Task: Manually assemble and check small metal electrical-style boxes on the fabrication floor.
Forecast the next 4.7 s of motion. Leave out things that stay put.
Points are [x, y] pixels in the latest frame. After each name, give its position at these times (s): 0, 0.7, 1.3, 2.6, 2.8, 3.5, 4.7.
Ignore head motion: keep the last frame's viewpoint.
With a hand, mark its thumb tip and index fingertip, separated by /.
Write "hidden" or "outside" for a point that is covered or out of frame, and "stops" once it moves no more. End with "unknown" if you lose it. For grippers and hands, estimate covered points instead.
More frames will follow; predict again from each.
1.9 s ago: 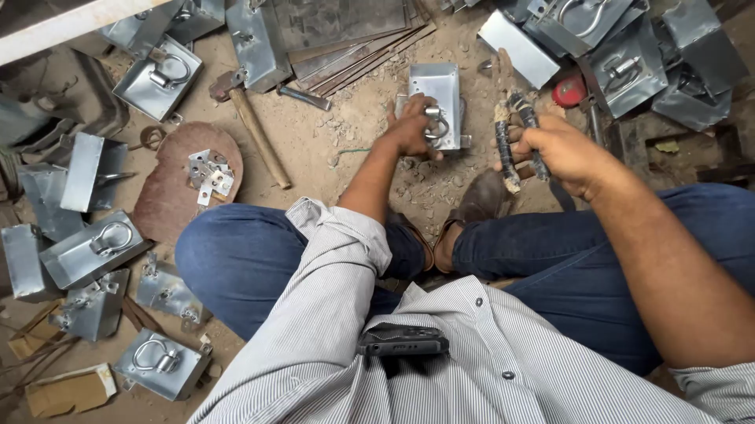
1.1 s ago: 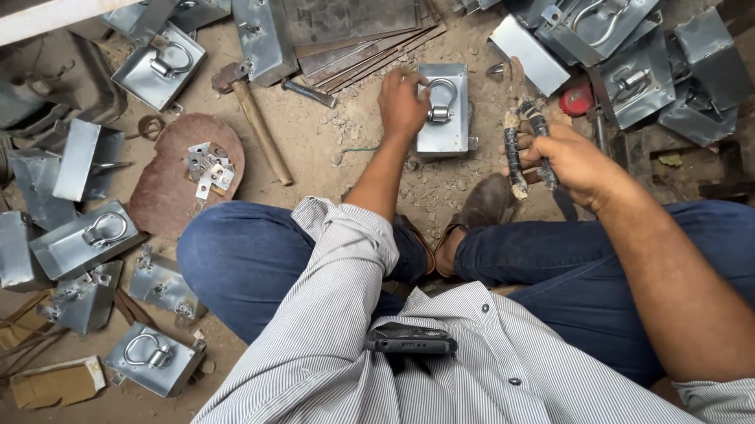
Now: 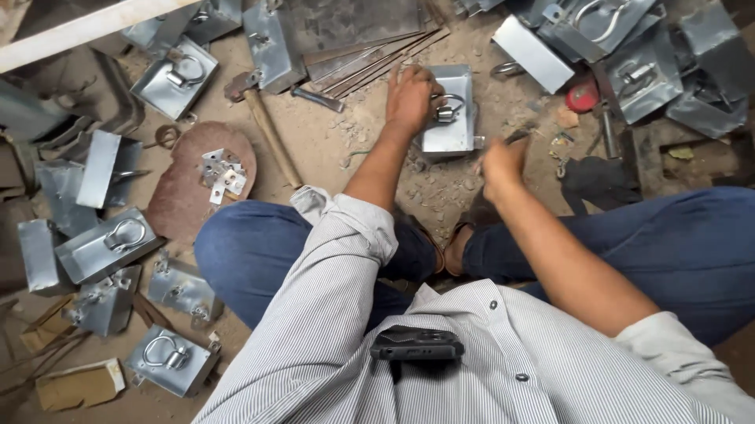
pliers with taped handles: [505, 147] [505, 97] [480, 145] [449, 155] [439, 163] [421, 169] [495, 161]
metal box with ring: [447, 111] [442, 112] [448, 111] [455, 108] [458, 108] stops
left hand: [443, 102]/[441, 95] [437, 100]/[437, 90] [442, 108]/[441, 99] [460, 101]/[455, 96] [458, 103]/[453, 98] [440, 68]/[441, 46] [473, 89]/[466, 84]
right hand: [494, 139]/[504, 131] [483, 138]/[517, 95] [471, 160]/[489, 132] [437, 176]/[441, 144] [435, 178]/[437, 147] [428, 197]/[426, 170] [497, 174]/[491, 177]

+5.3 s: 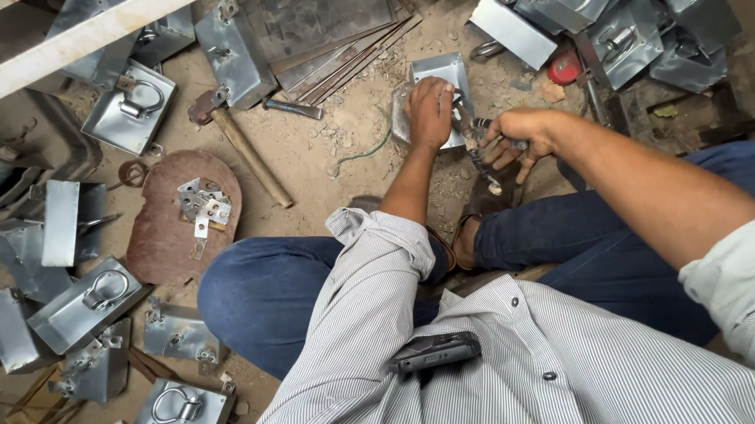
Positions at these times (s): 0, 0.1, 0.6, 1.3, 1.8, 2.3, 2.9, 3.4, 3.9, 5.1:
pliers with taped handles: [474, 139] [475, 137] [474, 141] [475, 131] [473, 132] [474, 135] [489, 148] [537, 141] [540, 113] [560, 99]
left hand: [449, 86]/[449, 87] [451, 87]/[450, 87] [449, 82]/[446, 82] [452, 74]/[452, 74] [451, 75]/[451, 76] [450, 71]/[448, 72] [450, 119]/[444, 104] [431, 95]/[407, 89] [436, 87]/[432, 76] [431, 100]/[416, 90]
right hand: [489, 136]/[482, 148] [485, 133]/[474, 148] [490, 139]/[483, 140] [487, 140]/[480, 143] [480, 141]/[481, 148] [481, 145]/[476, 149] [504, 147]/[489, 148] [550, 157]/[525, 143] [553, 154]/[529, 133] [581, 153]/[551, 119]

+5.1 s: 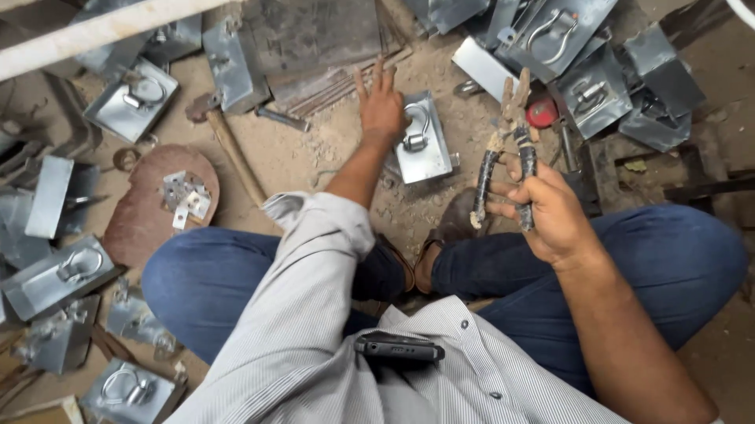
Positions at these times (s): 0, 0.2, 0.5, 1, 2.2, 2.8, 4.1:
pliers with taped handles: [510, 139] [516, 130] [512, 134] [516, 135] [557, 117] [484, 151] [417, 168]
metal box with ring: [139, 318] [139, 318] [139, 318] [139, 318] [139, 318] [139, 318] [124, 240]
left hand: [408, 121]/[396, 110] [407, 99]/[398, 98] [434, 152]/[421, 136] [412, 101]/[368, 64] [511, 4]/outside [120, 273]/[73, 278] [135, 253]/[126, 252]
right hand: [521, 192]/[502, 156] [527, 188]/[511, 160] [525, 188]/[520, 171] [528, 189]/[523, 174] [566, 193]/[553, 156] [496, 194]/[490, 182] [425, 202]/[430, 188]

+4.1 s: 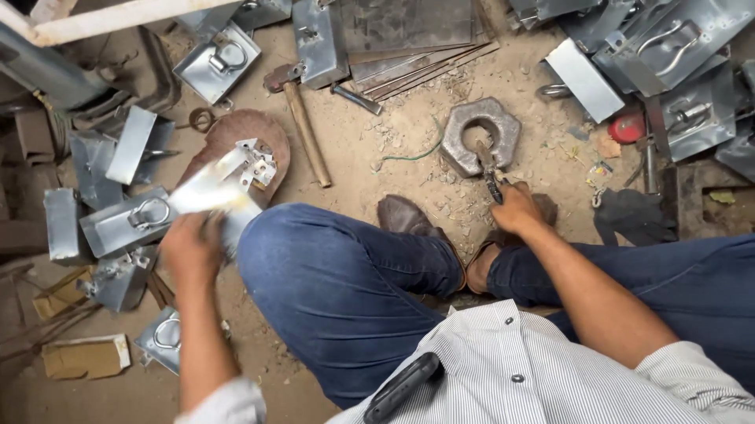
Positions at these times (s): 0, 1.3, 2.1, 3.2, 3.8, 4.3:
pliers with taped handles: [490, 171] [510, 149] [505, 149] hidden hidden hidden
metal box with ring: [218, 203] [426, 137] stops
metal box with ring: [127, 223] [138, 231] [283, 124] [461, 117] [461, 115] [462, 109]
metal box with ring: [120, 278] [120, 278] [120, 278] [120, 278] [138, 288] [259, 146]
left hand: [219, 217]/[210, 215] [195, 248]/[170, 237] [278, 140]/[275, 131] [166, 286]/[125, 307] [151, 264]/[162, 264] [255, 174]/[261, 176]
right hand: [494, 206]/[499, 192] [514, 165]/[522, 154] [492, 138]/[495, 115] [493, 132]/[495, 107] [488, 134]/[491, 111] [480, 125]/[481, 103]

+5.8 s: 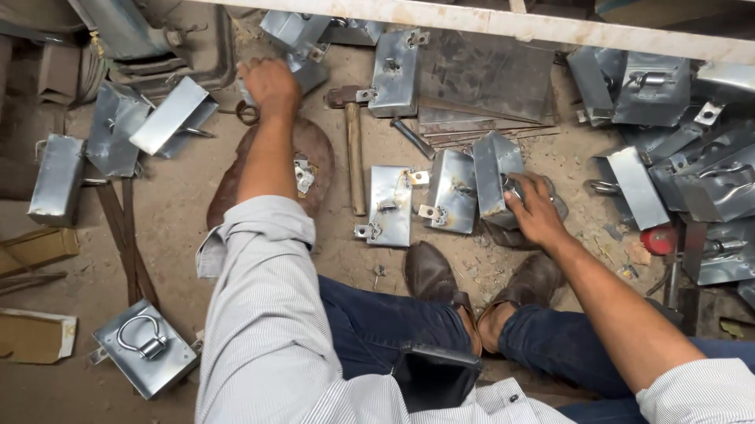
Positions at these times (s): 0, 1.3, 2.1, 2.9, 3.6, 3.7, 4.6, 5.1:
metal box with ring: [289, 75] [401, 152] stops
metal box with ring: [394, 72] [397, 92] [420, 127] stops
metal box with ring: [293, 28] [293, 28] [293, 28] [310, 88] [388, 189] [404, 204] [359, 187] [359, 187]
metal box with ring: [352, 32] [352, 32] [352, 32] [357, 73] [435, 155] [447, 161] [435, 203] [430, 208]
left hand: [280, 76]/[275, 71] [381, 61]/[385, 55] [377, 59]/[353, 24] [335, 60]/[325, 54] [459, 186]/[444, 183] [462, 199]/[448, 189] [262, 160]/[254, 148] [185, 146]/[149, 101]
right hand: [506, 195]/[511, 174] [505, 204]/[508, 182] [492, 199]/[501, 174] [507, 208]/[514, 181] [510, 196]/[515, 177] [510, 194]/[516, 174] [420, 256]/[419, 199] [429, 256]/[425, 194]

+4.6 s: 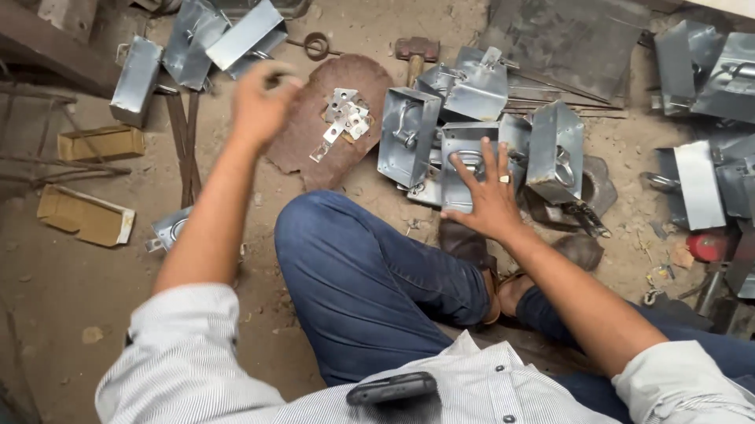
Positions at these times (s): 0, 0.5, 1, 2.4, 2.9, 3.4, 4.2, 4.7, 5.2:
metal box with ring: [248, 38] [248, 38] [238, 48] [361, 127] [347, 127] stops
metal box with ring: [193, 42] [169, 44] [161, 39] [400, 150] stops
metal box with ring: [137, 79] [137, 79] [137, 79] [137, 79] [112, 55] [126, 86] [509, 92] [507, 82] [507, 82]
metal box with ring: [173, 231] [173, 231] [173, 231] [173, 231] [173, 231] [173, 231] [173, 231] [173, 231] [196, 226]
left hand: [300, 86]/[294, 73] [232, 69]/[205, 17] [219, 63]/[199, 32] [352, 118]/[348, 105] [124, 92]/[82, 74] [152, 115]/[131, 117] [520, 140]/[519, 123] [306, 119]/[296, 93] [210, 246]/[175, 239]
right hand: [442, 216]/[453, 157] [452, 219]/[461, 154] [469, 203]/[464, 158] [481, 218]/[471, 173] [600, 201]/[617, 166] [561, 208]/[577, 162] [570, 119]/[596, 74] [518, 136]/[541, 102] [526, 152]/[542, 131]

